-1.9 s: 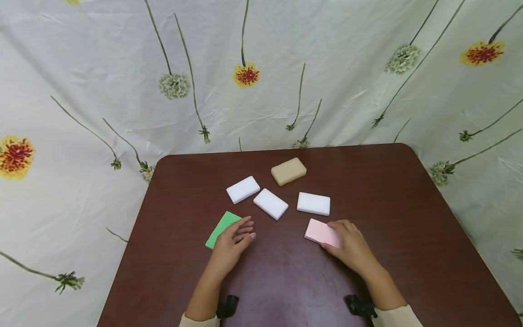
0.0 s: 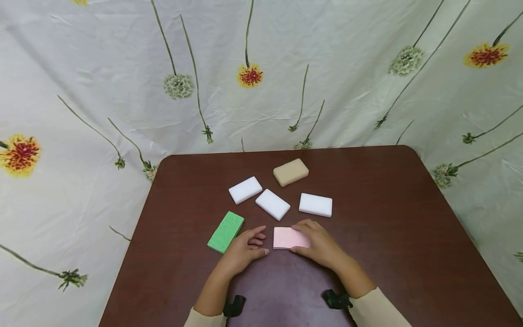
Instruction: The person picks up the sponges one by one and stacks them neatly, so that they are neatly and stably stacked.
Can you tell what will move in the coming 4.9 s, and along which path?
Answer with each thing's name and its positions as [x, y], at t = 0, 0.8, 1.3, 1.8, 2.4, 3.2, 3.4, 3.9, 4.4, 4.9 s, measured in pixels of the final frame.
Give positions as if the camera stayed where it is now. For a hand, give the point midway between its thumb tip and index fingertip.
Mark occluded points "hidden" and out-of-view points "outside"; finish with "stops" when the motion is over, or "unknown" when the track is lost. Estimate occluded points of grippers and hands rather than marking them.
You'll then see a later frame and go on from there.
pink sponge: [293, 238] [285, 239] [283, 238] [280, 236] stops
right hand: [281, 237] [273, 238] [276, 237] [283, 233] [284, 233] [285, 230] [288, 227] [295, 219] [306, 210] [313, 205]

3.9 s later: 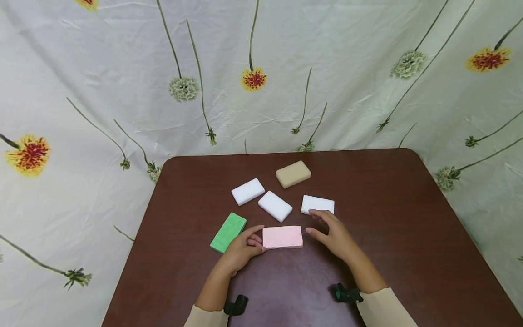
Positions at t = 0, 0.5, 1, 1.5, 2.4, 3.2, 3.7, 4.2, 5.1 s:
white sponge: [318, 206] [318, 206] [318, 206] [318, 207] [317, 207] [317, 207] [316, 207] [312, 208] [295, 222]
right hand: [297, 220] [309, 211] [315, 207] [319, 206] [320, 208] [320, 208] [319, 208] [315, 209] [297, 222]

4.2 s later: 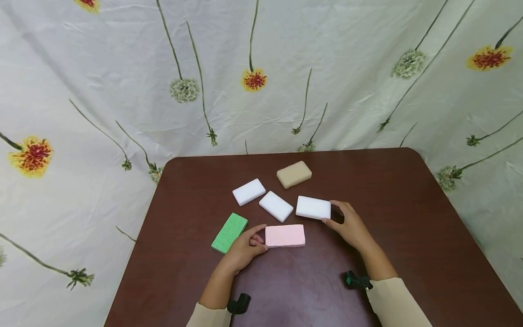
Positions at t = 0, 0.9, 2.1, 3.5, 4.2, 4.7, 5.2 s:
white sponge: [313, 208] [296, 222] [285, 232] stops
right hand: [316, 209] [298, 222] [288, 231] [288, 234] [287, 233] [290, 221] [288, 213]

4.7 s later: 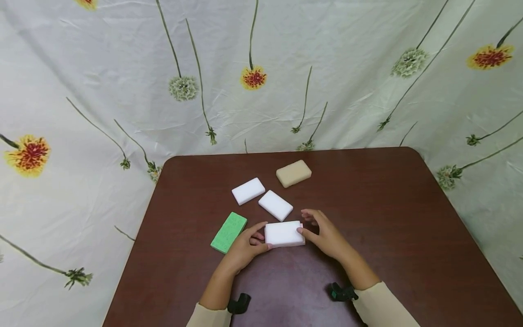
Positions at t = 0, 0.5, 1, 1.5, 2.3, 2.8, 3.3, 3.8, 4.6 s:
right hand: [289, 221] [288, 212] [284, 208] [279, 206] [273, 208] [275, 207] [278, 208] [280, 207] [284, 208]

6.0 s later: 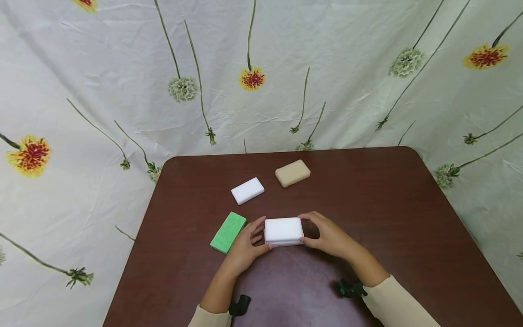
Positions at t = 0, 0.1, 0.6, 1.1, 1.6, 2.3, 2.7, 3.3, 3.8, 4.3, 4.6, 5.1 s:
right hand: [289, 228] [289, 229] [289, 229] [288, 229] [288, 229] [287, 231] [288, 231] [288, 224] [295, 206] [301, 196] [303, 192] [302, 184]

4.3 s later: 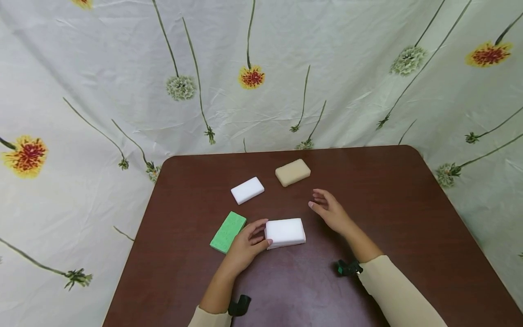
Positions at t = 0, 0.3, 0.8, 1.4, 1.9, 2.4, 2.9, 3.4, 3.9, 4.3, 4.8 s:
tan sponge: [293, 173] [293, 173] [293, 173] [293, 173] [293, 173] [293, 172] [289, 174] [289, 175] [288, 176] [290, 179] [292, 184]
right hand: [301, 196] [303, 192] [302, 183] [302, 175] [299, 172] [296, 171] [294, 178] [289, 171] [289, 175] [290, 179] [294, 182]

